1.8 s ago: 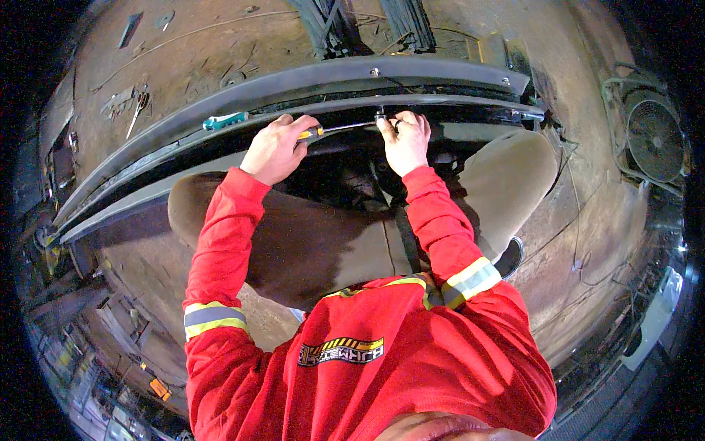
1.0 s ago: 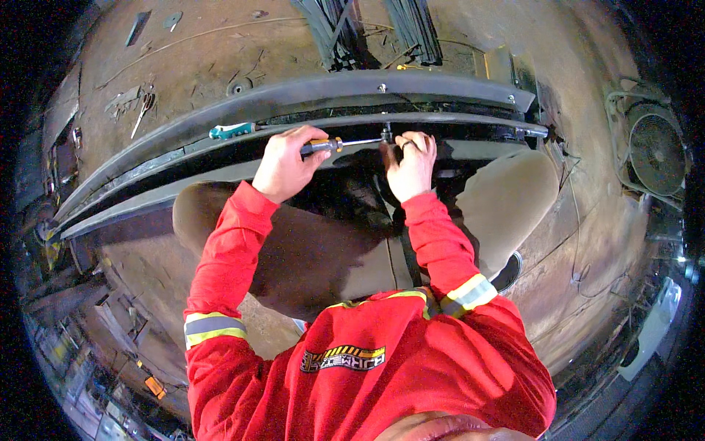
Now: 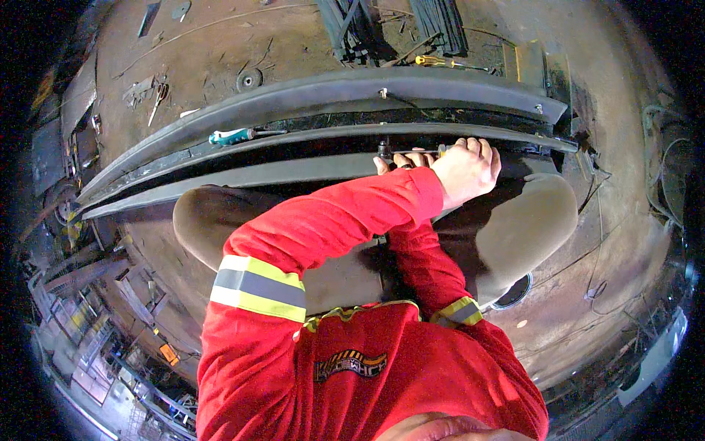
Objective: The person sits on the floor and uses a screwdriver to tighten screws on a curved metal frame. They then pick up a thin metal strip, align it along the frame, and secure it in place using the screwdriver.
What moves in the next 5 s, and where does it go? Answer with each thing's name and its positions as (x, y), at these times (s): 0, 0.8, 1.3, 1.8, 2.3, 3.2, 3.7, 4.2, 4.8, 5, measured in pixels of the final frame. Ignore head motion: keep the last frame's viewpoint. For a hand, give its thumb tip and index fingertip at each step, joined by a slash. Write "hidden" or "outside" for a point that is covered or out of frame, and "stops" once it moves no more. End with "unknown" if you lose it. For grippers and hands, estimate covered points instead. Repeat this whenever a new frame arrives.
yellow and black screwdriver: (443, 152) (440, 142) (442, 151) (378, 152) (310, 158) (329, 166) (442, 145) (490, 155) (309, 167) (325, 168)
left hand: (479, 168)/(488, 149) (477, 157)/(473, 152) (491, 165)/(493, 155) (559, 179)/(565, 159) (305, 170)/(302, 156) (315, 174)/(320, 143) (480, 164)/(481, 153) (539, 175)/(536, 173) (301, 180)/(298, 163) (316, 178)/(314, 162)

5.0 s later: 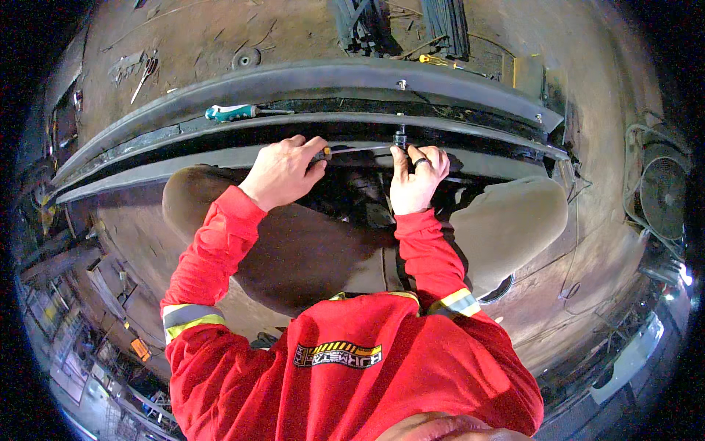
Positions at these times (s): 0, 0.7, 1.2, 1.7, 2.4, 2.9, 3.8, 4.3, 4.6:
yellow and black screwdriver: (332, 152) (360, 150) (454, 148) (586, 171) (331, 147) (356, 160) (460, 147) (298, 100) (330, 144)
left hand: (321, 162)/(321, 145) (346, 165)/(367, 137) (484, 172)/(480, 166) (551, 159)/(569, 131) (313, 159)/(322, 137) (353, 178)/(363, 154) (485, 169)/(481, 169) (276, 128)/(302, 91) (315, 156)/(325, 137)
right hand: (393, 150)/(407, 149) (390, 152)/(402, 150) (379, 150)/(397, 148) (391, 148)/(404, 146) (391, 148)/(406, 147) (386, 153)/(402, 150) (386, 149)/(399, 142) (386, 143)/(400, 142) (393, 145)/(406, 144)

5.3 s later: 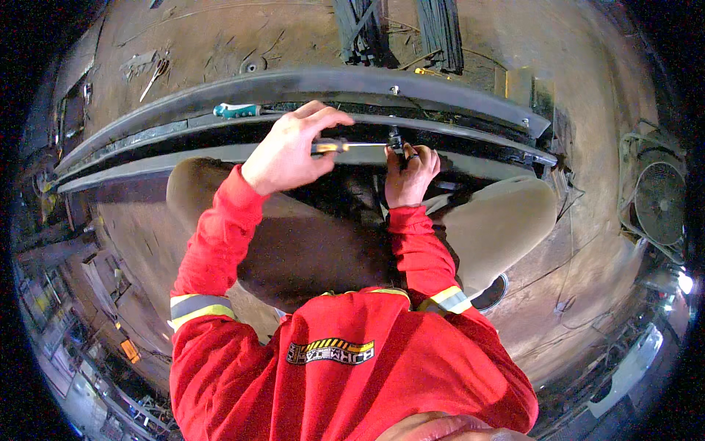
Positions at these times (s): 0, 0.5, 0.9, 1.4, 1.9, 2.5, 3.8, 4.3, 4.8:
yellow and black screwdriver: (343, 146) (341, 151) (328, 171) (330, 146) (329, 146) (329, 147) (339, 141) hidden hidden
left hand: (328, 148)/(347, 123) (345, 171)/(345, 151) (318, 189)/(327, 159) (315, 152)/(331, 140) (314, 154)/(329, 140) (314, 154)/(329, 140) (328, 152)/(350, 132) (492, 166)/(500, 159) (493, 175)/(493, 168)
right hand: (389, 149)/(404, 147) (381, 150)/(397, 149) (381, 149)/(394, 148) (385, 152)/(400, 149) (383, 152)/(397, 149) (383, 153)/(396, 149) (381, 155)/(395, 151) (378, 160)/(390, 156) (375, 150)/(387, 148)

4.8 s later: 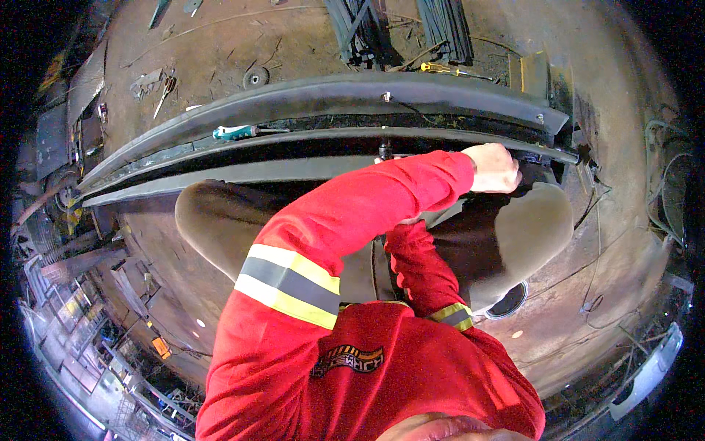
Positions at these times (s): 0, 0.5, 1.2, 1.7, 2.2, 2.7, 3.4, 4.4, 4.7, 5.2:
yellow and black screwdriver: hidden hidden (323, 157) (326, 156) (326, 154) (327, 154) hidden (457, 159) (467, 154) (285, 160)
left hand: (506, 179)/(506, 172) (559, 166)/(577, 150) (319, 169)/(311, 152) (322, 165)/(315, 151) (322, 163)/(316, 147) (325, 164)/(317, 150) (441, 157)/(439, 151) (499, 181)/(500, 172) (510, 176)/(508, 174) (272, 176)/(277, 161)

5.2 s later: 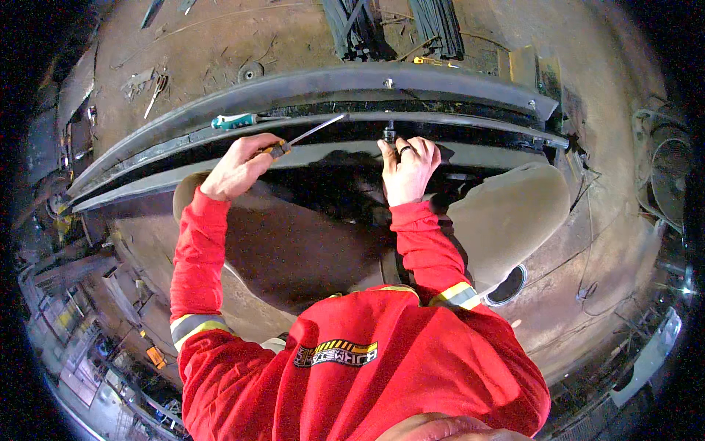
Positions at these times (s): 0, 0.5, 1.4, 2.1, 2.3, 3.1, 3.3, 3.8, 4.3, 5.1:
yellow and black screwdriver: (287, 146) (324, 147) (330, 144) (331, 148) (362, 134) (455, 145) (448, 146) (511, 71) (319, 138) (321, 137)
left hand: (275, 162)/(280, 148) (320, 158)/(315, 140) (326, 150)/(324, 133) (322, 160)/(331, 139) (353, 157)/(360, 133) (512, 176)/(515, 166) (488, 167)/(492, 158) (515, 109)/(530, 77) (301, 141)/(308, 132) (302, 141)/(310, 134)

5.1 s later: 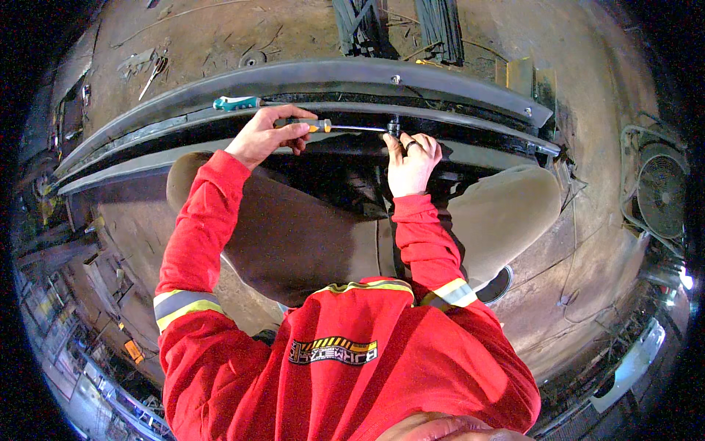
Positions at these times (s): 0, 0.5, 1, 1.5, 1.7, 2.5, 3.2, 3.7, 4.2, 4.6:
yellow and black screwdriver: (325, 126) (335, 131) (383, 133) hidden hidden hidden (330, 132) (332, 130) (333, 132) (336, 125)
black cylindrical chuck tool: (394, 129) (394, 128) (385, 125) (374, 124) (383, 125) (391, 125) (398, 126) stops
left hand: (306, 127)/(314, 122) (328, 139)/(332, 124) (385, 137)/(397, 119) (483, 153)/(490, 148) (482, 154)/(485, 149) (539, 145)/(540, 130) (316, 142)/(324, 124) (315, 142)/(325, 123) (317, 142)/(327, 124) (328, 133)/(337, 117)
right hand: (387, 137)/(400, 137) (384, 138)/(399, 138) (379, 138)/(393, 134) (357, 143)/(375, 120) (367, 133)/(388, 114) (382, 138)/(397, 132) (390, 137)/(403, 136) stops

